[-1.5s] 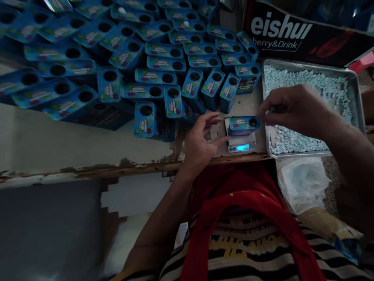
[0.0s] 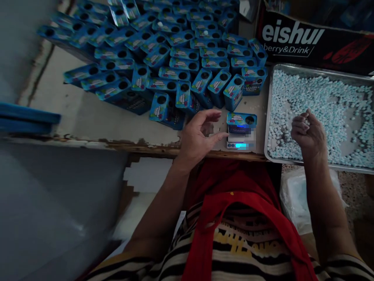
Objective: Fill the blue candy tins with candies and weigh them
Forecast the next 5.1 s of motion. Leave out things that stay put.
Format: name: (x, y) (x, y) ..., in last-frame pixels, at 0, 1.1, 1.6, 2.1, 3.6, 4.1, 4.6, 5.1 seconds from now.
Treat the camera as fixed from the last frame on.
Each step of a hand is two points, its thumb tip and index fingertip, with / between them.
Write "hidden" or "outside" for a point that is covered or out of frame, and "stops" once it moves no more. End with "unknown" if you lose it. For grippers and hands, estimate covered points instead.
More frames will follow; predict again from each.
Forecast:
blue candy tin: (241, 123) (241, 123) (241, 123) (242, 123) outside (28, 102) stops
blue candy tin: (162, 108) (162, 108) (162, 108) (162, 108) (162, 108) (162, 108) (169, 131) (242, 124)
left hand: (227, 134)/(219, 115) (216, 133)/(208, 117) (220, 122)/(213, 109) (244, 121)/(240, 118) outside (55, 90)/outside (176, 131)/(165, 116) (242, 133)/(241, 109)
right hand: (304, 105)/(303, 121) (300, 60)/(294, 91) (292, 112)/(296, 112) (288, 112)/(291, 113) unknown

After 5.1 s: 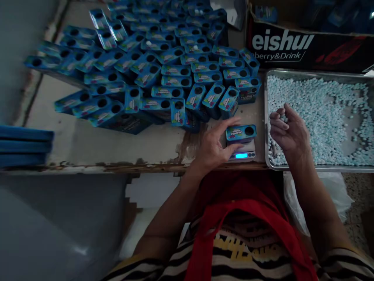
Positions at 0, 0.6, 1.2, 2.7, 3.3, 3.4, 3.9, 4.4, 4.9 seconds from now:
left hand: (242, 143)/(239, 119) (204, 136)/(194, 123) (204, 137)/(197, 129) (234, 122)/(236, 122) (247, 130)/(248, 128) (244, 127)/(244, 123) (207, 131)/(205, 130) (223, 157)/(216, 157) (225, 157)/(222, 158)
right hand: (283, 96)/(285, 111) (264, 71)/(255, 110) (233, 95)/(243, 117) (294, 124)/(294, 132) (284, 74)/(273, 99) (278, 70)/(264, 101) (268, 70)/(263, 101) (300, 118)/(301, 122) (294, 128)/(300, 129)

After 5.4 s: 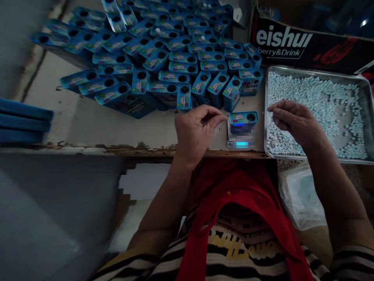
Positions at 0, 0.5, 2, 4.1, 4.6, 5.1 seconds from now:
blue candy tin: (243, 120) (243, 120) (245, 121) hidden (33, 91) (33, 91)
left hand: (225, 115)/(222, 119) (239, 110)/(237, 107) (247, 118)/(247, 109) unknown
right hand: (269, 109)/(270, 112) (251, 120)/(246, 107) (293, 123)/(296, 118) (285, 145)/(284, 125) (282, 140)/(283, 140) (311, 102)/(313, 107)

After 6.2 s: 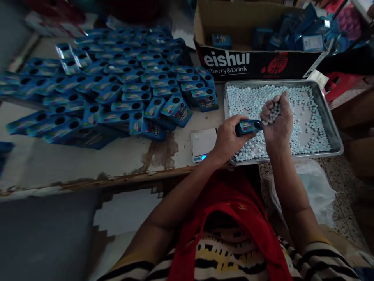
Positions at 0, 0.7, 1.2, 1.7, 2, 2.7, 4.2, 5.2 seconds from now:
blue candy tin: (249, 127) (224, 128) (199, 137) (199, 138) (199, 138) (199, 138) (201, 137) hidden
left hand: (253, 135)/(249, 122) (233, 133)/(222, 121) (194, 147)/(190, 128) (193, 137)/(196, 138) (151, 132)/(155, 133) (205, 124)/(198, 109) (186, 136)/(184, 132) (222, 122)/(219, 96)

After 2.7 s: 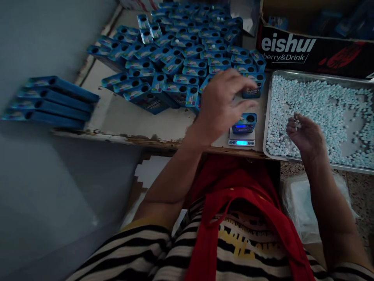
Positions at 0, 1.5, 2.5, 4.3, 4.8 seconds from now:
blue candy tin: (244, 123) (246, 122) hidden (35, 68) (90, 87)
blue candy tin: (225, 91) (225, 91) (225, 91) (232, 96) (248, 119)
left hand: (261, 110)/(260, 93) (236, 118)/(235, 113) (277, 111)/(282, 83) (18, 42)/(32, 50) unknown
right hand: (292, 113)/(295, 117) (296, 115)/(302, 114) (295, 104)/(288, 115) (237, 97)/(240, 98) (260, 122)/(258, 121)

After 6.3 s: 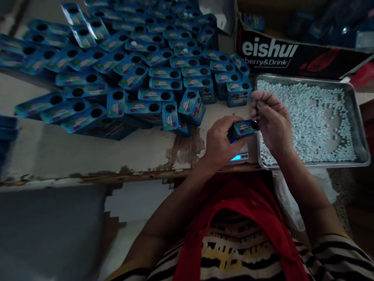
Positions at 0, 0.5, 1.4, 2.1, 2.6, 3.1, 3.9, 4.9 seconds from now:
blue candy tin: (243, 130) (266, 127) (282, 134) (284, 129) (233, 138) (236, 137) (236, 137) (276, 122)
left hand: (249, 137)/(243, 123) (269, 133)/(266, 120) (284, 141)/(282, 128) (284, 136)/(281, 122) (240, 145)/(228, 129) (204, 145)/(192, 126) (229, 149)/(208, 121) (268, 125)/(280, 126)
right hand: (254, 95)/(254, 96) (297, 100)/(285, 88) (323, 106)/(315, 119) (330, 99)/(320, 115) (279, 131)/(285, 134) (275, 118)/(273, 119) (255, 118)/(257, 118) (277, 120)/(273, 124)

